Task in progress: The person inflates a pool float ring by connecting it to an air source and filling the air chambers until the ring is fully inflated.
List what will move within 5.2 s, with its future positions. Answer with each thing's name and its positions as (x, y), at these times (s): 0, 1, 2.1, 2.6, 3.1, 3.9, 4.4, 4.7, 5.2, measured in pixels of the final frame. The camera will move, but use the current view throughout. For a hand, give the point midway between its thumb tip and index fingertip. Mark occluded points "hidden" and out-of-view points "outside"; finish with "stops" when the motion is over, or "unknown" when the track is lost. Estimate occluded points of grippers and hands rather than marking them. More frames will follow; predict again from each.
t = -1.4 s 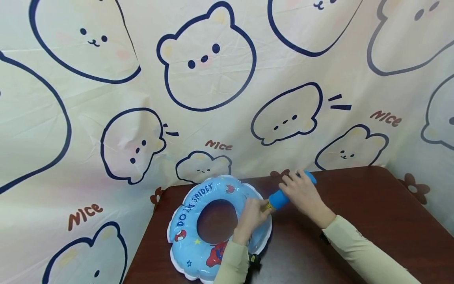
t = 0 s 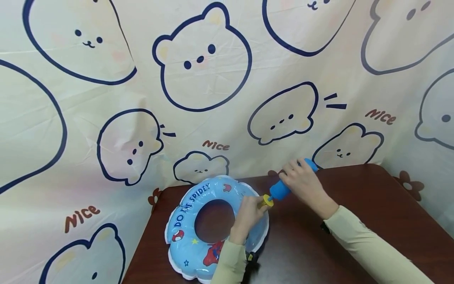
blue hand air pump with yellow nozzle: (288, 185) (310, 172) (283, 187) (306, 173) (301, 175) (278, 185) (301, 171) (304, 170) (286, 182)
right hand: (281, 178) (314, 161) (277, 183) (311, 163) (301, 164) (269, 180) (303, 159) (306, 158) (280, 174)

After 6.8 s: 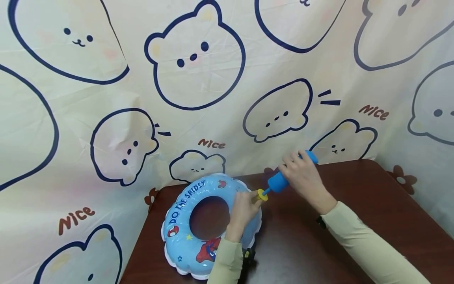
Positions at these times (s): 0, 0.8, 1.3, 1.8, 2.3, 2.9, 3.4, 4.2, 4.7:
blue hand air pump with yellow nozzle: (285, 177) (291, 171) (298, 167) (281, 180) (280, 179) (300, 164) (284, 172) (286, 167) (294, 160)
right hand: (279, 169) (291, 159) (299, 155) (275, 172) (275, 170) (305, 150) (279, 163) (282, 157) (294, 150)

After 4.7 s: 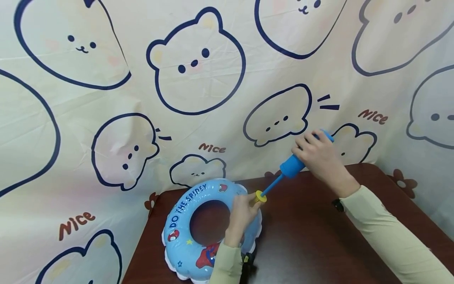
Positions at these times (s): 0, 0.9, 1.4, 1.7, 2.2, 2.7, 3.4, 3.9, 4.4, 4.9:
blue hand air pump with yellow nozzle: (294, 164) (280, 186) (303, 181) (309, 184) (296, 192) (288, 195) (300, 192) (288, 196) (303, 190) (315, 188)
left hand: (259, 200) (261, 198) (264, 202) (264, 203) stops
right hand: (294, 154) (274, 181) (306, 171) (316, 177) (297, 188) (286, 192) (303, 188) (285, 194) (307, 186) (323, 182)

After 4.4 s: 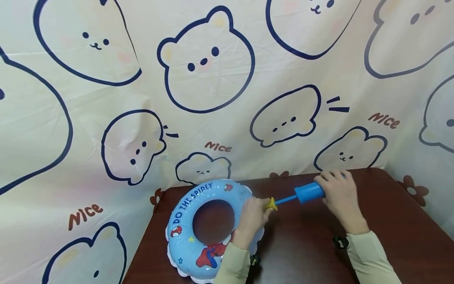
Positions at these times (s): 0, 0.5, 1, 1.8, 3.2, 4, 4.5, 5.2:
blue hand air pump with yellow nozzle: (309, 192) (322, 190) (305, 195) (307, 196) (296, 200) (318, 192) (314, 192) (293, 199)
right hand: (313, 189) (330, 185) (305, 193) (308, 193) (292, 198) (326, 187) (319, 187) (293, 195)

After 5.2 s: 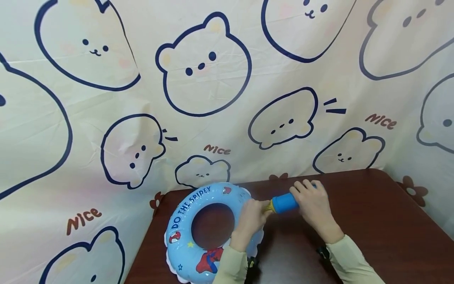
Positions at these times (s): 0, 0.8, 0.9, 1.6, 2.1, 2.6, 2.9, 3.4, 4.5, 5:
blue hand air pump with yellow nozzle: (292, 200) (320, 191) (322, 191) (296, 201) (298, 198) (315, 192) (321, 191) (305, 198) (315, 193) (320, 190)
right hand: (291, 196) (329, 185) (330, 185) (294, 197) (298, 196) (321, 188) (330, 186) (306, 194) (320, 187) (326, 185)

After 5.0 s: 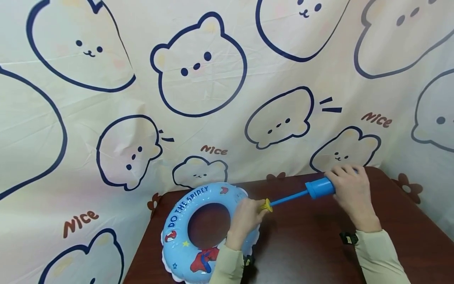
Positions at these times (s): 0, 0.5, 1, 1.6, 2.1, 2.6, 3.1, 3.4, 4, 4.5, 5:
blue hand air pump with yellow nozzle: (316, 189) (298, 196) (292, 197) (311, 190) (300, 194) (289, 199) (303, 191) (314, 188) (302, 192) (290, 199) (304, 191)
right hand: (322, 184) (297, 190) (292, 194) (318, 185) (301, 188) (285, 195) (306, 187) (322, 181) (305, 186) (286, 196) (307, 187)

